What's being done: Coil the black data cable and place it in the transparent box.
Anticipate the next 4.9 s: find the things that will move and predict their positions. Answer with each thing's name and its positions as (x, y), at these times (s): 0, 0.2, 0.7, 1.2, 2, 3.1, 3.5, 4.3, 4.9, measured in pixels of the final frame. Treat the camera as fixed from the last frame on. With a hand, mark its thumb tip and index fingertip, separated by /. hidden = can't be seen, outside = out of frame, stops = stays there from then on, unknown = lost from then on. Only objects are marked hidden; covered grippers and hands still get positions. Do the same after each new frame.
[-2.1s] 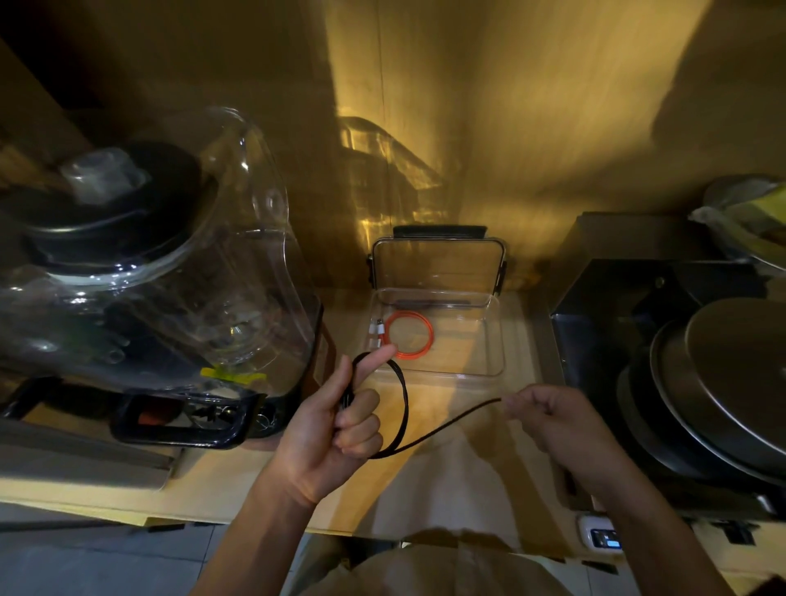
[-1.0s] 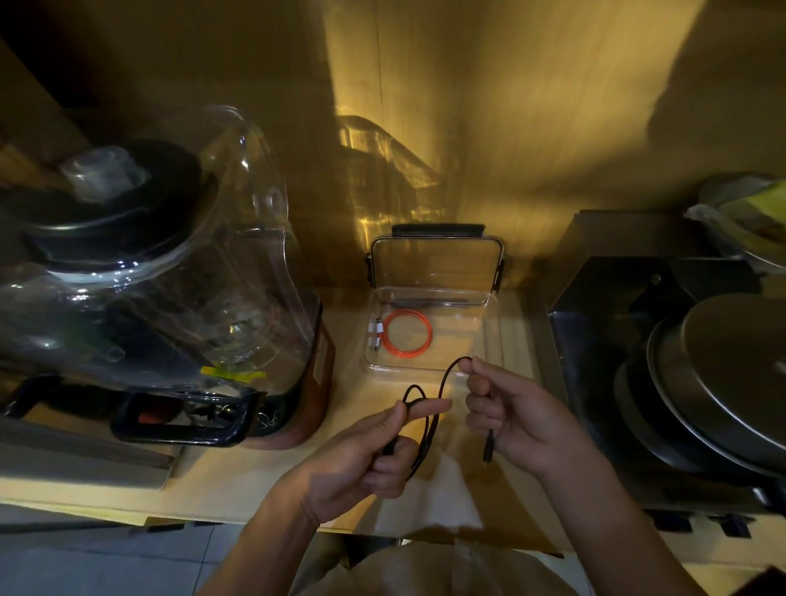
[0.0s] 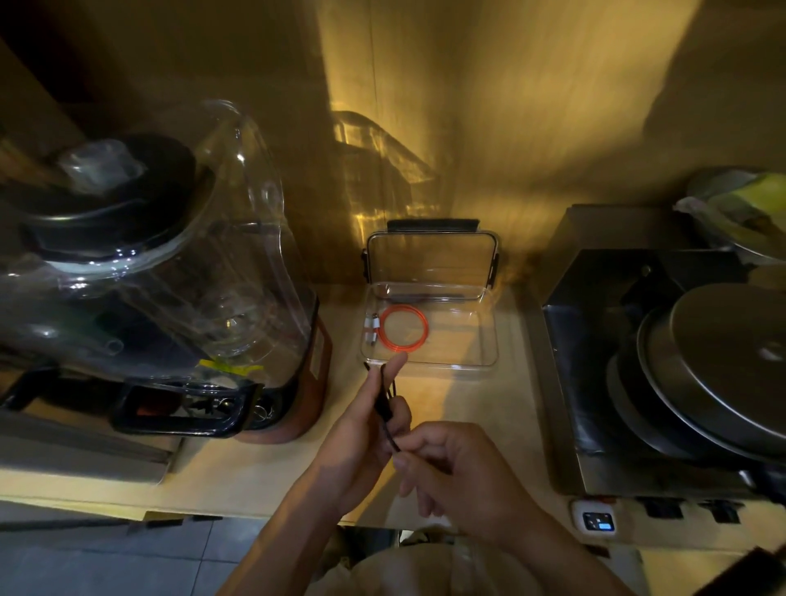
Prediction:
black data cable: (386, 408) (380, 416) (394, 412) (402, 411) (409, 403) (412, 416) (411, 423) (419, 394) (426, 385)
left hand: (382, 370)/(415, 357) (384, 371)/(404, 348) (366, 368)/(412, 357) (372, 365)/(413, 378) (358, 359)/(399, 385) (382, 370)/(414, 424) (388, 369)/(416, 415) (380, 362)/(405, 389) (393, 368)/(418, 376)
right hand: (396, 454)/(389, 460) (395, 481)/(380, 483) (409, 468)/(413, 456) (422, 453)/(411, 449) (433, 430)/(424, 441) (440, 428)/(429, 436) (435, 429)/(433, 452) (440, 402)/(435, 419) (443, 404)/(431, 419)

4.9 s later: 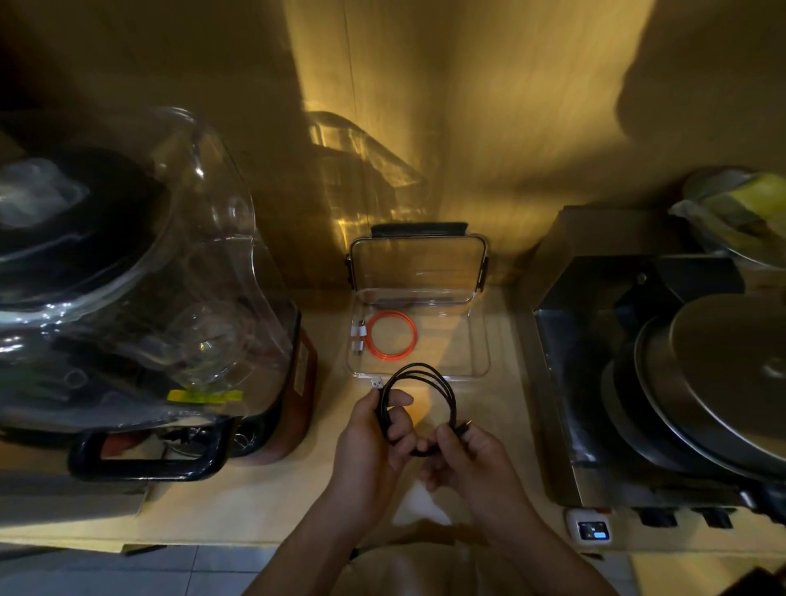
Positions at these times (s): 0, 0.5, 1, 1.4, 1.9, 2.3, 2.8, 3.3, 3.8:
black data cable: (418, 409) (424, 411) (423, 402) (428, 381) (439, 356) (439, 331) (442, 326) (444, 327) (448, 328)
left hand: (382, 392)/(409, 400) (386, 394)/(411, 394) (393, 397)/(407, 421) (400, 389)/(412, 397) (412, 364)/(424, 370) (408, 343)/(421, 342) (421, 342)/(415, 334) (430, 340)/(426, 331) (434, 338)/(431, 338)
right hand: (436, 428)/(423, 445) (445, 420)/(427, 450) (443, 409)/(436, 439) (451, 396)/(442, 417) (461, 369)/(445, 379) (462, 341)/(450, 347) (461, 332)/(468, 332) (454, 338)/(451, 334) (435, 341)/(466, 329)

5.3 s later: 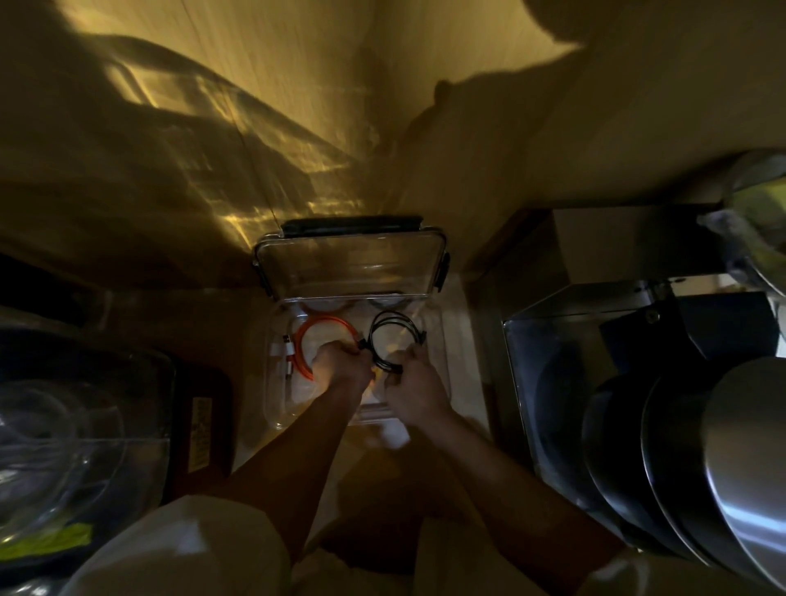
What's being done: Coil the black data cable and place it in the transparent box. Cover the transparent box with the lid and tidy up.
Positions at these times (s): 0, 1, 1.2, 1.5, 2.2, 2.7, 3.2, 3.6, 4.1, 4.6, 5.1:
clear lid with black latches: (351, 267) (351, 267) (351, 267) (351, 267) (357, 269) (357, 268) (352, 269) (352, 286) (358, 332) (358, 343) (362, 344)
left hand: (368, 359)/(369, 364) (366, 356)/(347, 343) (363, 370)/(333, 332) (322, 359)/(291, 324) (297, 285)/(263, 264) (295, 282)/(265, 262) (251, 272)/(247, 266) (200, 282)/(237, 279) (201, 321)/(225, 312) (244, 350)/(242, 327) (252, 369)/(249, 344)
right hand: (392, 375)/(393, 362) (374, 380)/(392, 332) (372, 381)/(395, 328) (377, 367)/(403, 311) (419, 307)/(436, 279) (409, 290)/(417, 262) (429, 292)/(425, 266) (459, 301)/(451, 283) (471, 328)/(466, 321) (451, 348)/(458, 323) (448, 368)/(463, 325)

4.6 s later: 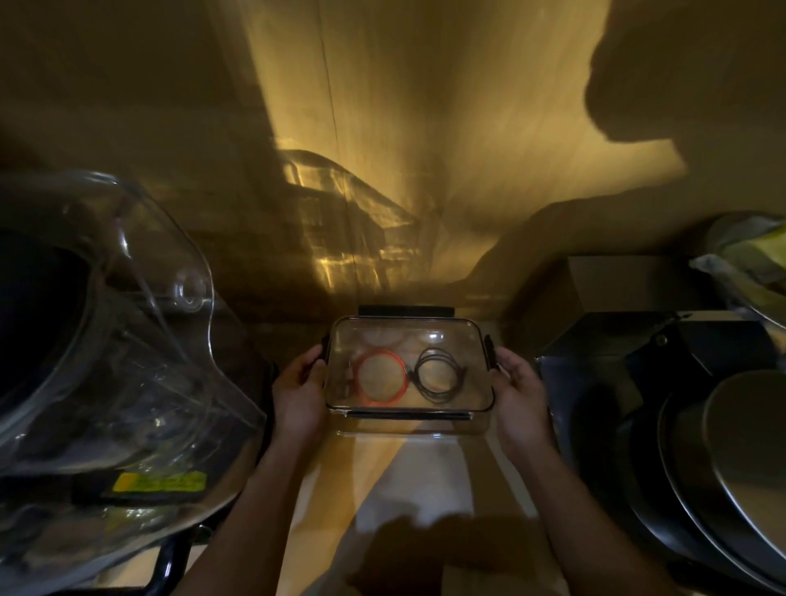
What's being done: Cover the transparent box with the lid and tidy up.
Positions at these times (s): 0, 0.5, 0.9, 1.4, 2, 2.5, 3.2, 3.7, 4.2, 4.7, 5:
clear lid with black latches: (409, 364) (412, 368) (412, 369) (415, 371) (414, 378) (411, 380) (410, 379) (414, 394) (417, 404) stops
transparent box: (410, 385) (410, 385) (410, 385) (410, 385) (410, 385) (410, 385) (410, 385) (414, 399) (417, 406) stops
left hand: (322, 359)/(322, 342) (325, 378)/(323, 360) (330, 385)/(330, 361) (344, 390)/(338, 358) (349, 389)/(344, 364) (346, 378)/(342, 376) (344, 379)/(338, 383) (343, 400)/(335, 392) (348, 440)/(334, 396) (351, 439)/(321, 402) (356, 436)/(329, 404)
right hand: (488, 370)/(494, 347) (486, 390)/(498, 353) (479, 395)/(486, 367) (489, 396)/(498, 361) (477, 400)/(483, 370) (477, 410)/(486, 376) (488, 405)/(481, 379) (495, 417)/(491, 388) (493, 439)/(497, 393) (494, 443)/(503, 409) (494, 443)/(495, 413)

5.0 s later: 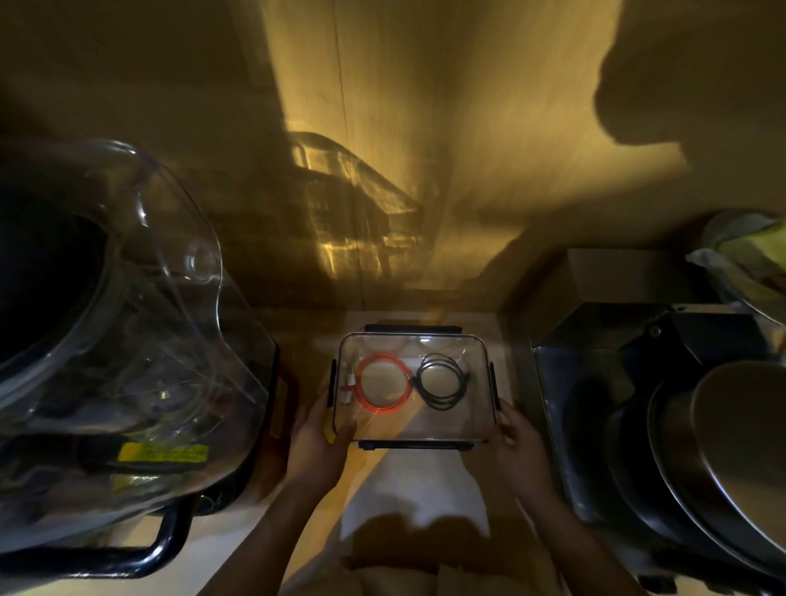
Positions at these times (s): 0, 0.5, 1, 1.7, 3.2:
clear lid with black latches: (414, 387) (414, 388) (414, 387) (414, 387) (412, 356)
transparent box: (414, 391) (414, 391) (414, 391) (414, 391) (412, 362)
left hand: (354, 418)/(328, 386) (353, 419)/(331, 390) (418, 443)/(400, 379) (410, 451)/(405, 383) (381, 432)/(377, 389)
right hand: (488, 429)/(491, 400) (487, 424)/(484, 399) (444, 392)/(446, 350) (422, 365)/(431, 322) (440, 439)/(447, 389)

